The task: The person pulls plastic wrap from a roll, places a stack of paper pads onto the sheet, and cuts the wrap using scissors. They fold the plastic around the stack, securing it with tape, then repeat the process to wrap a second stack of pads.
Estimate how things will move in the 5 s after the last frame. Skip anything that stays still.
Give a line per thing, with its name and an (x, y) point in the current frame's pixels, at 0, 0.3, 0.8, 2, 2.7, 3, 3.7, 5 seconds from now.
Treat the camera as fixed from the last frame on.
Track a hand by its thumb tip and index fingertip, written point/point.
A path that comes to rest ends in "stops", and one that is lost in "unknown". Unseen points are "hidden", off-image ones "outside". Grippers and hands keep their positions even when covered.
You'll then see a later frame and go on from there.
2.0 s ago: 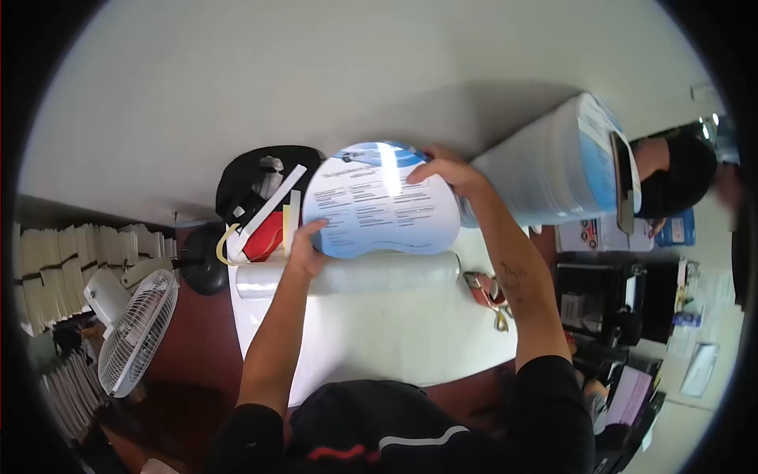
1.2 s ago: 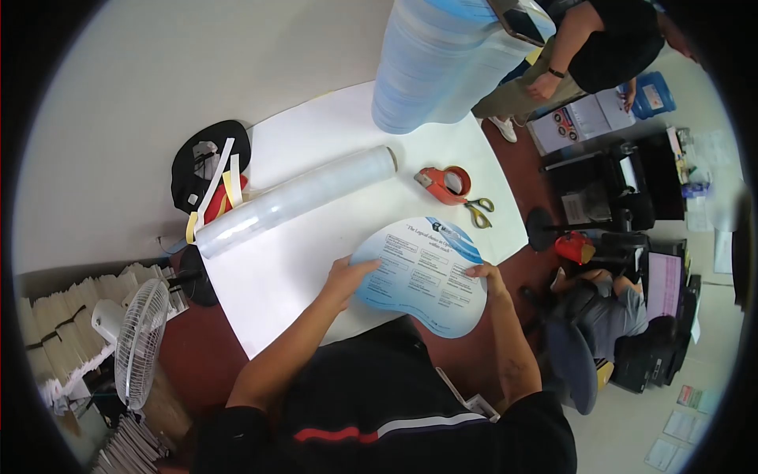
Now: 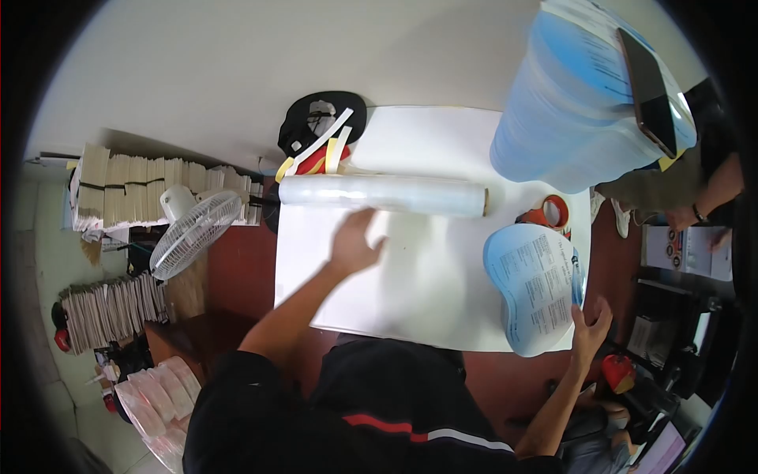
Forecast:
roll of clear plastic wrap: (384, 194) (380, 194) (373, 258) (372, 252) (378, 239) (376, 239) (378, 233) (332, 308)
left hand: (384, 240)/(373, 210) (333, 232)/(327, 187) (306, 274)/(297, 239) (358, 264)/(360, 251) (317, 225)/(313, 221) (347, 237)/(345, 233) (300, 230)/(288, 222) (247, 447)/(238, 445)
right hand: (575, 309)/(595, 299) (425, 230)/(438, 185) (413, 293)/(427, 243) (455, 301)/(453, 299) (459, 277)/(454, 274) (463, 282)/(458, 279) (472, 268)/(468, 266) outside

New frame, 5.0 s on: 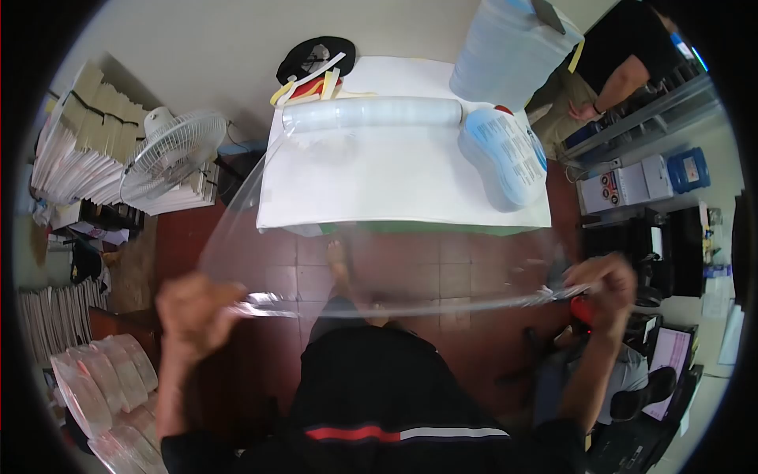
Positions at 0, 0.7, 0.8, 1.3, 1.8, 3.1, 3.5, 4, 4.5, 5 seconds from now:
roll of clear plastic wrap: (372, 114) (368, 111) (368, 111) (368, 111) (368, 111) (376, 93) (378, 103) (372, 106) stops
straight yellow paper strip: (328, 85) (328, 85) (328, 85) (329, 82) (359, 86) (344, 67) stops
curled yellow paper strip: (281, 94) (281, 94) (281, 94) (292, 88) (320, 87) (318, 58) stops
left hand: (248, 307)/(236, 292) (302, 272)/(303, 268) (291, 237)/(291, 235) (298, 96)/(295, 87) (308, 77)/(308, 76) (337, 89)/(332, 67) (358, 112)/(352, 91) (508, 116)/(493, 121) (496, 124)/(477, 129) (501, 132)/(490, 135)
right hand: (590, 284)/(591, 278) (378, 271)/(372, 258) (358, 247)/(355, 239) (322, 82)/(349, 73) (346, 77)/(347, 77) (396, 73)/(409, 64) (540, 186)/(551, 197) (528, 193)/(516, 202) (524, 193)/(516, 200) (520, 208)/(517, 210)

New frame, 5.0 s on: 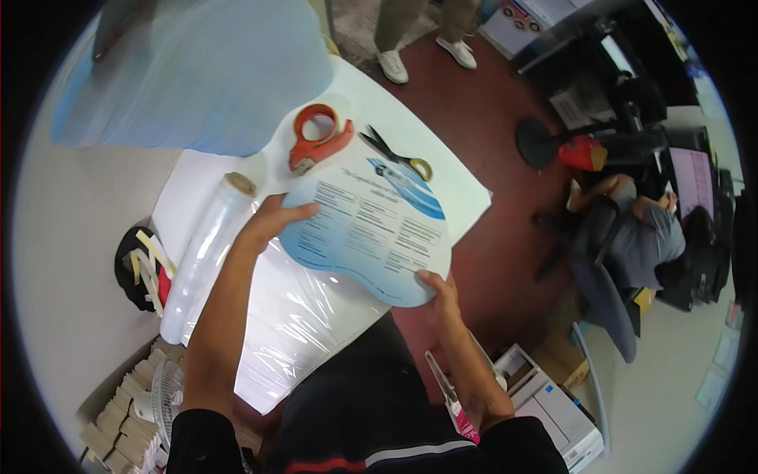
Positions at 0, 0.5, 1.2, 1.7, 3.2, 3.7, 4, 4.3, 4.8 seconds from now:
stack of blue and white printed pads: (367, 230) (366, 234) (370, 276) (382, 254) (383, 249) (247, 347) (232, 337) stops
left hand: (319, 205)/(317, 193) (311, 192)/(318, 202) (303, 291)/(302, 238) (307, 278)/(303, 201) (319, 277)/(304, 201) (241, 398)/(230, 361) (225, 378)/(229, 357) (221, 370)/(230, 351) (224, 383)/(219, 375)
right hand: (426, 273)/(428, 251) (424, 276)/(420, 257) (445, 317)/(438, 283) (440, 276)/(463, 205) (473, 211)/(454, 210) (297, 344)/(278, 284) (264, 323)/(263, 296) (267, 314)/(270, 295) (271, 320)/(286, 292)

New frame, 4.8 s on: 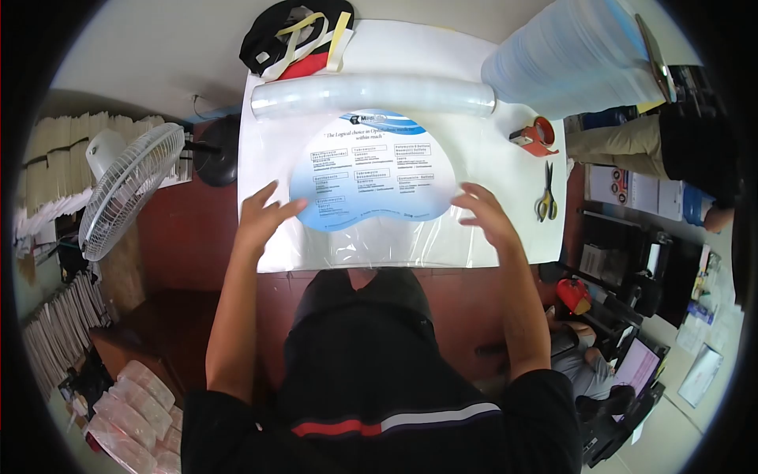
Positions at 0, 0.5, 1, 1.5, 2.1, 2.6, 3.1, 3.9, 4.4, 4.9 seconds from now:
left hand: (297, 200)/(278, 189) (319, 271)/(308, 258) (320, 308)/(317, 304) (325, 278)/(300, 266) (328, 331)/(328, 335) (241, 397)/(255, 408) (258, 125)/(274, 123) (308, 120)/(289, 150) (290, 159)/(287, 194) (274, 160)/(277, 182)
right hand: (456, 196)/(458, 190) (431, 267)/(436, 255) (446, 302)/(446, 296) (454, 322)/(456, 317) (438, 327)/(437, 329) (547, 369)/(538, 386) (487, 110)/(468, 110) (415, 106)/(432, 135) (461, 155)/(479, 194) (487, 131)/(479, 144)

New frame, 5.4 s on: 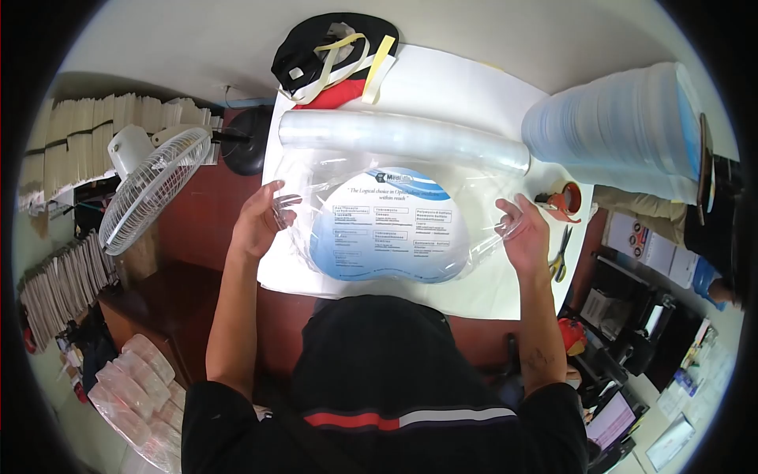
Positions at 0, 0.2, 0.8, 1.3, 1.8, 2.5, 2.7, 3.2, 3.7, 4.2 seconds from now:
roll of clear plastic wrap: (404, 136) (404, 136) (404, 136) (404, 136) (404, 136) (404, 136) (404, 136) (404, 136) (405, 134) (403, 193)
left hand: (275, 192)/(283, 180) (284, 174)/(271, 140) (297, 178)/(298, 168) (296, 168)/(301, 157) (284, 186)/(267, 175) (338, 178)/(323, 149) (265, 210)/(274, 216) (275, 219)/(279, 232) (296, 129)/(292, 127) (235, 159)/(225, 146)
right hand: (519, 201)/(515, 196) (529, 187)/(538, 164) (500, 192)/(493, 181) (504, 198)/(493, 184) (501, 197)/(503, 201) (449, 177)/(456, 160) (509, 221)/(500, 220) (501, 230)/(491, 237) (505, 152)/(516, 152) (563, 205)/(580, 188)

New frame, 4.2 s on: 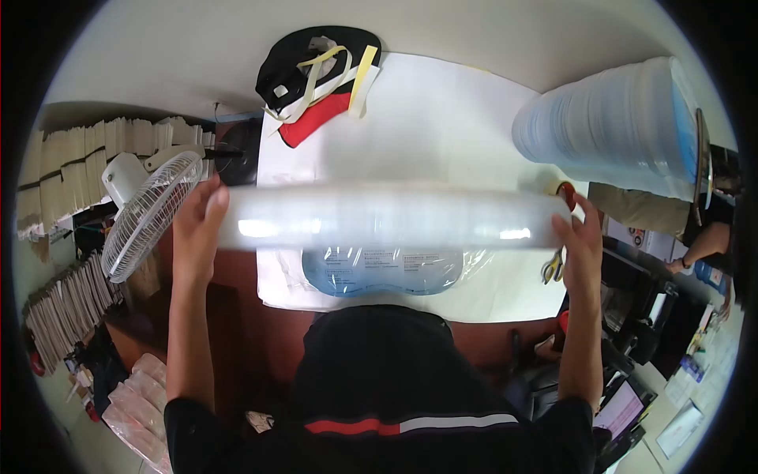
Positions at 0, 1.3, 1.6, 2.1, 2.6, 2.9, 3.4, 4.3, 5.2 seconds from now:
roll of clear plastic wrap: (391, 217) (386, 320) (392, 317) (461, 360) (461, 360) (461, 360) (461, 360) (461, 360) (366, 307)
yellow-handled scissors: (553, 265) (553, 265) (557, 263) (562, 260) (560, 265) (557, 266) (542, 312) (481, 324) (365, 333)
left hand: (225, 193)/(214, 178) (311, 319)/(290, 292) (303, 316)/(259, 290) (427, 317)/(443, 298) (489, 284)/(491, 278) (499, 292)/(499, 294) (498, 289)/(498, 295) (500, 284)/(501, 287) (308, 322)/(281, 303)
right hand: (555, 214)/(572, 194) (474, 321)/(488, 293) (537, 278)/(550, 272) (551, 276)/(559, 271) (556, 281)/(566, 272) (555, 276)/(565, 270) (548, 327)/(555, 303) (490, 330)/(498, 309) (387, 341)/(395, 318)

